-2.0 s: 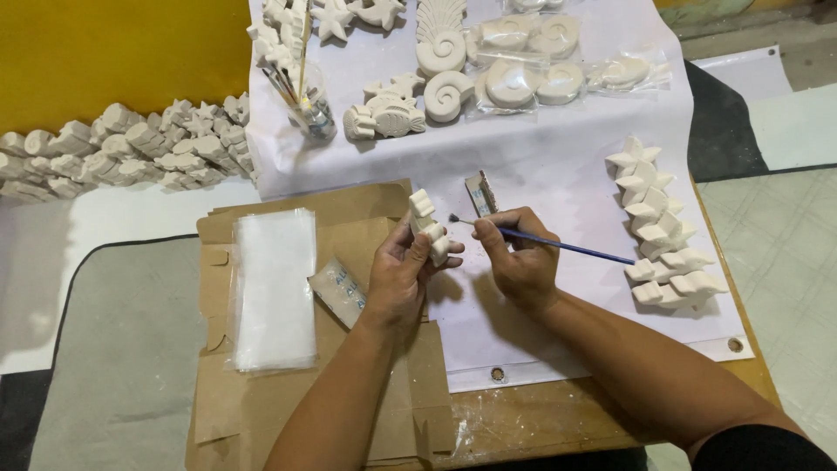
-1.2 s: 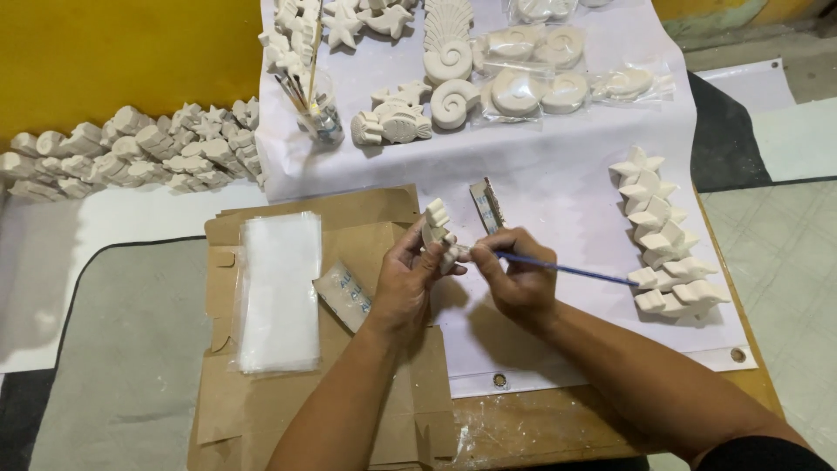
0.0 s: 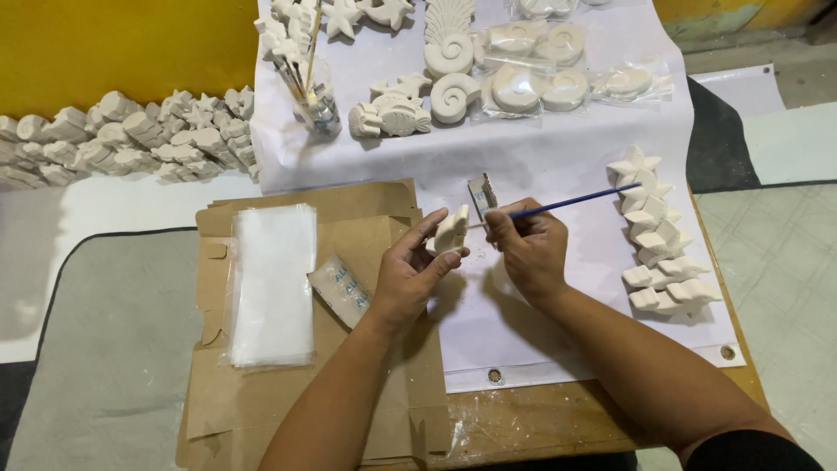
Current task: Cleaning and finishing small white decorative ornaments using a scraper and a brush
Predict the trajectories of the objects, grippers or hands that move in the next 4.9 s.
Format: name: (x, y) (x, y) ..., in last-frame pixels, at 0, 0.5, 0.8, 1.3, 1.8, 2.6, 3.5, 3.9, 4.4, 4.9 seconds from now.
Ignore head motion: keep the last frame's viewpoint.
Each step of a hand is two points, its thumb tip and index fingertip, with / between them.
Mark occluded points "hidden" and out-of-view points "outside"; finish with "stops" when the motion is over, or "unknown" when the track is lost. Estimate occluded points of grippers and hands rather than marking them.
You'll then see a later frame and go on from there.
blue-handled paintbrush: (549, 207) (552, 217) (549, 243) (543, 249) (546, 252) (557, 253) (554, 247) (559, 268) (568, 262) (553, 275)
left hand: (458, 256)/(443, 208) (451, 253)/(444, 211) (442, 243)/(440, 210) (447, 244)/(444, 213) (436, 240)/(441, 216) (441, 244)/(443, 210) (446, 252)/(447, 215) (452, 254)/(448, 213) stops
right hand: (490, 212)/(491, 227) (491, 218)/(493, 227) (483, 232)/(482, 239) (485, 227)/(479, 233) (491, 228)/(483, 231) (503, 222)/(491, 219) (502, 219)/(491, 216) (499, 239)/(485, 236) stops

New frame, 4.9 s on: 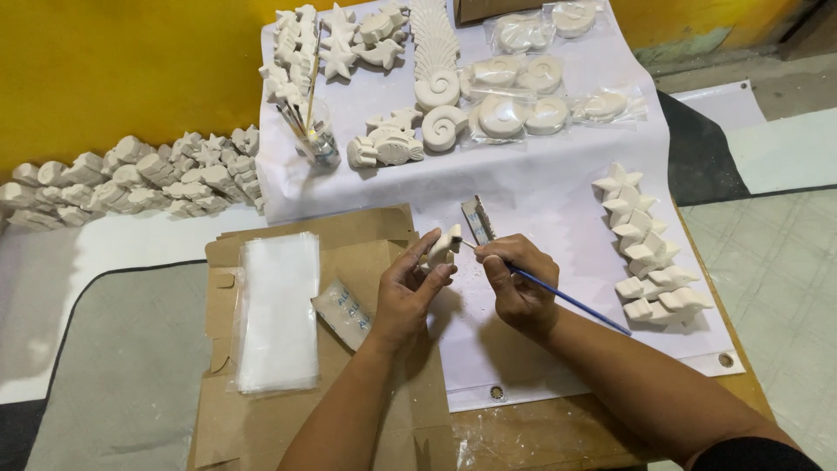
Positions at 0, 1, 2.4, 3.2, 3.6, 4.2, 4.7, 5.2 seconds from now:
white plaster dolphin ornament: (442, 246) (447, 252) (456, 255) (456, 257) (452, 260) (448, 264) (455, 259) (448, 262)
blue-handled paintbrush: (540, 284) (570, 234) (564, 248) (552, 247) (535, 272) (533, 271) (530, 255) (535, 260)
left hand: (448, 269)/(435, 229) (451, 268)/(440, 242) (450, 269)/(444, 247) (450, 271)/(439, 238) (453, 271)/(437, 237) (454, 273)/(438, 237) (453, 272)/(439, 239) (451, 271)/(440, 246)
right hand: (489, 254)/(475, 255) (512, 221)/(492, 235) (503, 235)/(488, 242) (491, 243)/(480, 253) (478, 249)/(468, 252) (468, 257)/(458, 263) (467, 262)/(466, 276) (475, 256)/(467, 266)

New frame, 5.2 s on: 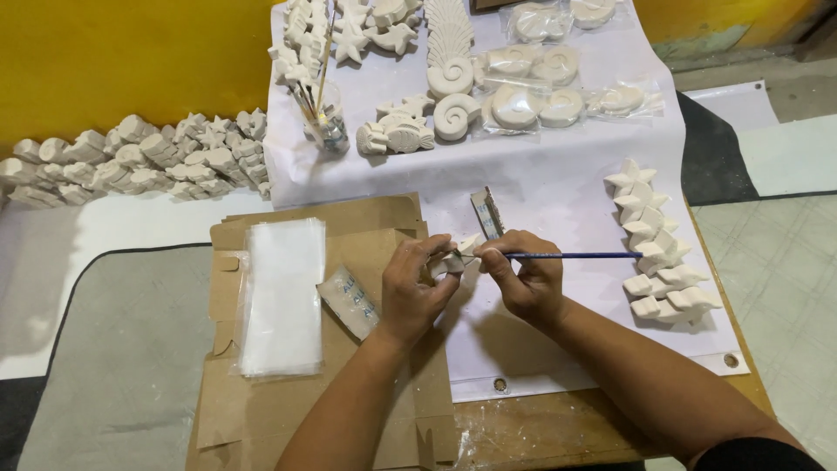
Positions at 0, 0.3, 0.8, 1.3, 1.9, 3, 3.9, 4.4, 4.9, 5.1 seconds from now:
blue-handled paintbrush: (547, 255) (546, 253) (553, 250) (538, 276) (542, 279) (535, 260) stops
left hand: (459, 264)/(449, 239) (456, 265)/(448, 244) (458, 265)/(447, 242) (460, 268)/(445, 235) (459, 266)/(439, 225) (459, 267)/(436, 227) (465, 268)/(442, 236) stops
right hand: (485, 250)/(477, 259) (483, 249)/(479, 260) (494, 240)/(484, 245) (477, 252)/(469, 256) (473, 261)/(463, 265) (475, 262)/(468, 273) (476, 254)/(464, 246) (480, 247)/(466, 246) (486, 247)/(474, 243) (480, 253)/(469, 252)

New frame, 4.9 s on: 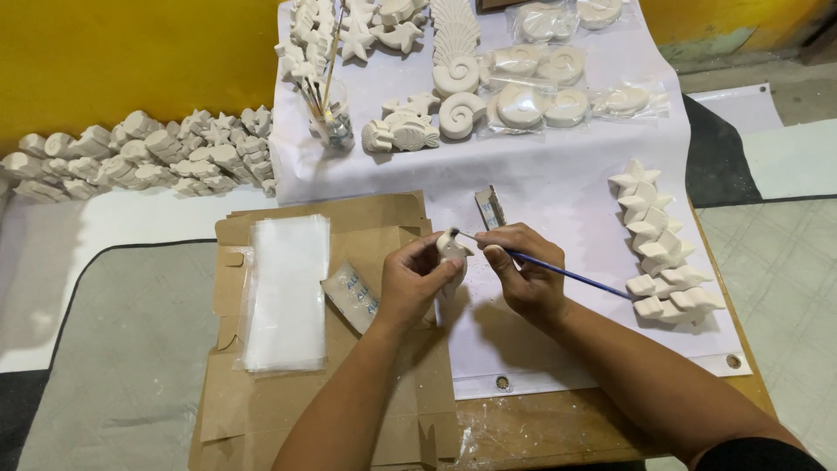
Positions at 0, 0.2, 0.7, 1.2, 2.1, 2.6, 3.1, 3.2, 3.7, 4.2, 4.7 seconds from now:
blue-handled paintbrush: (541, 264) (540, 265) (546, 266) (549, 251) (540, 266) (543, 251) (554, 236) (555, 244) (558, 244) (559, 254) (528, 264)
right hand: (490, 245)/(478, 240) (485, 251)/(473, 249) (498, 249)/(483, 245) (493, 242)/(485, 241) (492, 240)/(480, 235) (485, 244)/(476, 243) (502, 234)/(488, 244) (506, 224)/(490, 225) (508, 228)/(492, 229) (507, 232)/(494, 227) (464, 273)/(454, 279)

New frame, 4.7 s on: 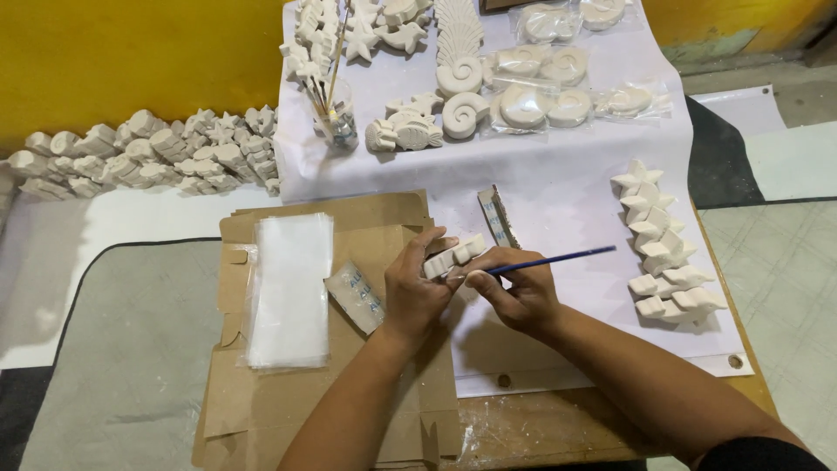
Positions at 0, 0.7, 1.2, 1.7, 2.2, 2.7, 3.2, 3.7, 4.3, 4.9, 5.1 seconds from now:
white plaster dolphin ornament: (454, 255) (450, 235) (450, 233) (452, 230) (446, 229) (443, 232) (443, 234) (445, 234) (456, 235) (463, 239) (468, 244)
blue-handled paintbrush: (531, 263) (552, 249) (534, 253) (526, 267) (533, 263) (537, 263) (524, 275) (553, 252) (551, 214) (584, 223) (587, 230)
left hand: (474, 265)/(443, 229) (425, 230)/(439, 222) (428, 238)/(440, 220) (428, 238)/(439, 220) (426, 238)/(437, 219) (426, 236)/(437, 221) (427, 237)/(438, 225) (435, 243)/(438, 221) (468, 256)/(453, 221) (470, 258)/(461, 226) (466, 258)/(463, 230)
right hand: (467, 272)/(457, 278) (505, 229)/(489, 224) (488, 238)/(476, 233) (483, 247)/(472, 239) (483, 249)/(472, 252) (489, 245)/(481, 245) (483, 249)/(475, 248) (510, 228)/(500, 227) (526, 209)/(510, 215) (545, 215)/(522, 221) (535, 215)/(519, 215)

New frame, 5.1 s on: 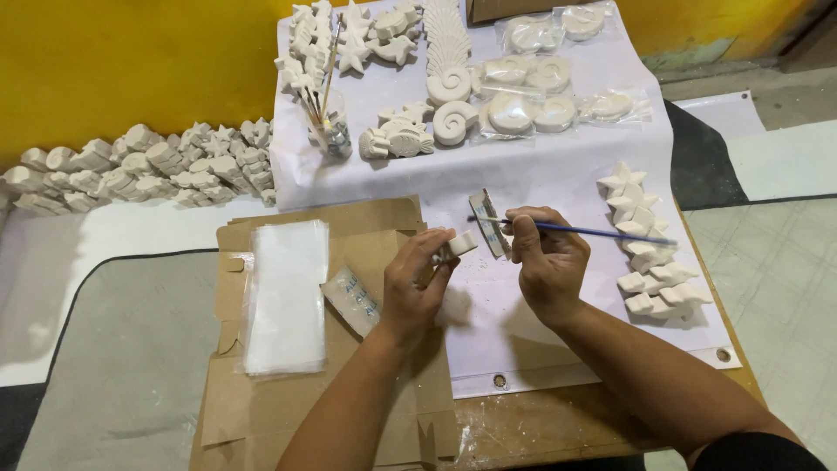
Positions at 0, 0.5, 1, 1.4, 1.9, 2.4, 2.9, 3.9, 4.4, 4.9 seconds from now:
white plaster dolphin ornament: (458, 246) (459, 242) (441, 240) (441, 246) (446, 253) (450, 254) (454, 256) (463, 275) stops
blue-handled paintbrush: (570, 229) (554, 232) (560, 245) (545, 242) (541, 244) (526, 263) (537, 246) (537, 224) (561, 241) (542, 240)
left hand: (456, 259)/(452, 232) (454, 260)/(438, 225) (449, 259)/(416, 217) (451, 259)/(416, 219) (458, 261)/(426, 223) (460, 262)/(430, 224) (463, 264)/(434, 226) (457, 278)/(450, 245) (460, 279)/(450, 243) (466, 281)/(452, 240)
right hand: (521, 216)/(505, 216) (506, 220)/(497, 221) (501, 228)/(490, 231) (496, 233)/(483, 240) (489, 238)/(478, 242) (470, 258)/(462, 262) (489, 240)/(482, 251) (484, 237)/(477, 248) (501, 233)/(491, 237) (483, 236)/(476, 233)

